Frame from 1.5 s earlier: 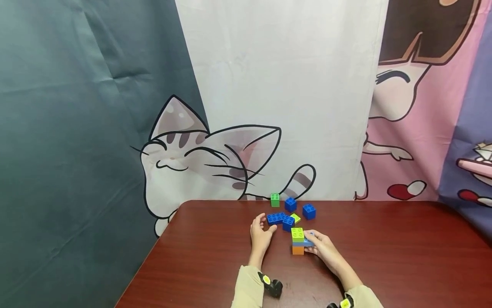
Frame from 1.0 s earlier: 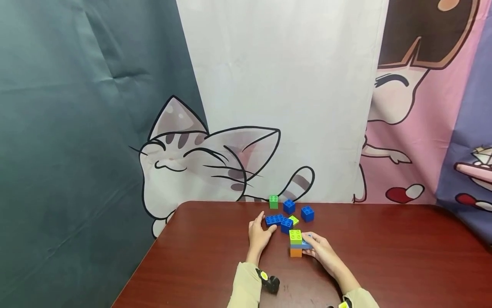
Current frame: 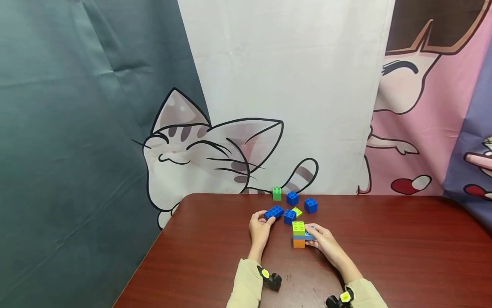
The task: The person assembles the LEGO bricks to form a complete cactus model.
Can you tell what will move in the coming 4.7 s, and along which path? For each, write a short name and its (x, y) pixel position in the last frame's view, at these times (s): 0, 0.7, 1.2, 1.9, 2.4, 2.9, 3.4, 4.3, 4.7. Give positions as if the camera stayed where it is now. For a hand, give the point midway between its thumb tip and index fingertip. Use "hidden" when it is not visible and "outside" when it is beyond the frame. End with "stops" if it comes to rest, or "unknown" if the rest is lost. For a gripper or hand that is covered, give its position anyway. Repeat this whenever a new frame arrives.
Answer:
long dark blue brick: (274, 213) (271, 215) (280, 221) (285, 220) (288, 221) (291, 223) stops
left hand: (270, 216) (267, 219) (275, 222) (281, 218) (286, 219) (290, 218) (293, 220) stops

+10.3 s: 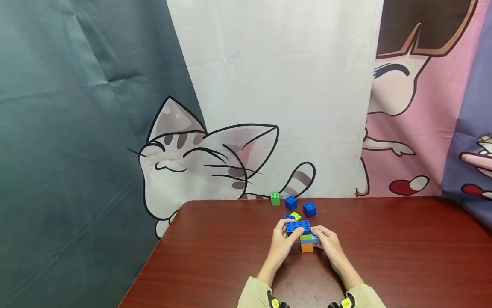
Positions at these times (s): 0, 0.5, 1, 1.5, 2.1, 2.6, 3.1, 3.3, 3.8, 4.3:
left hand: (299, 226) (302, 233) (297, 232) (285, 226) (284, 225) (287, 222) (288, 223) (288, 223) (286, 220) (285, 219)

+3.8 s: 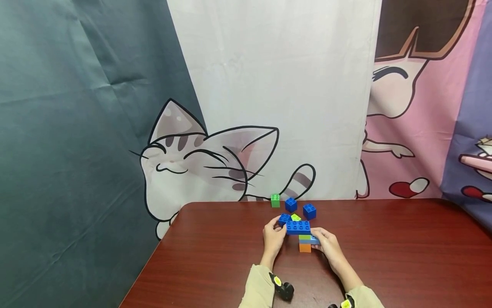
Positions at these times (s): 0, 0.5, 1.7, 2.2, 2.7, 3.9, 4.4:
left hand: (286, 221) (285, 220) (282, 220) (282, 220) (275, 217) (284, 217) (286, 218)

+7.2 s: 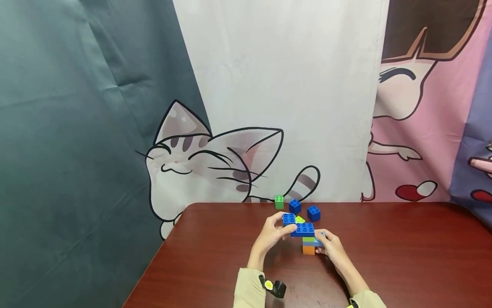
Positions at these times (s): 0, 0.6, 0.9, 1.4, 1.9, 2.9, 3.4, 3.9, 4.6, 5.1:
orange, light blue and lime brick stack: (309, 243) (303, 244) (293, 243) (288, 243) stops
long dark blue brick: (302, 230) (297, 230) (286, 230) (282, 229) stops
square dark blue brick: (289, 220) (283, 221) (273, 220) (268, 220) stops
flat lime square plate: (300, 220) (300, 220) (300, 220) (300, 220) (298, 220) (310, 224) (307, 228) (302, 233) stops
left hand: (295, 223) (288, 223) (279, 223) (274, 223) stops
right hand: (315, 234) (309, 233) (315, 230) (306, 225) (299, 223) (312, 226) (307, 226) (300, 231) stops

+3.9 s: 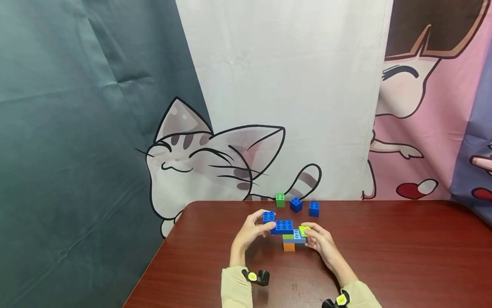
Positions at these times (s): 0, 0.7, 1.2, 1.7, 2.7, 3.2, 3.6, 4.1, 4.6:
orange, light blue and lime brick stack: (290, 240) (290, 241) (289, 241) (290, 241) (289, 242) (288, 241) (283, 241) (278, 241) (276, 239)
long dark blue brick: (282, 227) (282, 228) (283, 228) (282, 227) (282, 228) (281, 227) (276, 227) (271, 227) (269, 226)
square dark blue brick: (269, 218) (269, 218) (269, 218) (269, 218) (269, 218) (268, 218) (264, 217) (259, 217) (256, 216)
flat lime square plate: (304, 231) (304, 231) (304, 231) (304, 231) (304, 233) (303, 233) (298, 233) (293, 232) (291, 231)
left hand: (274, 221) (274, 222) (275, 222) (275, 221) (274, 221) (273, 222) (269, 221) (263, 220) (262, 219)
right hand: (302, 229) (301, 231) (300, 230) (300, 230) (301, 232) (300, 232) (300, 223) (290, 201) (286, 197)

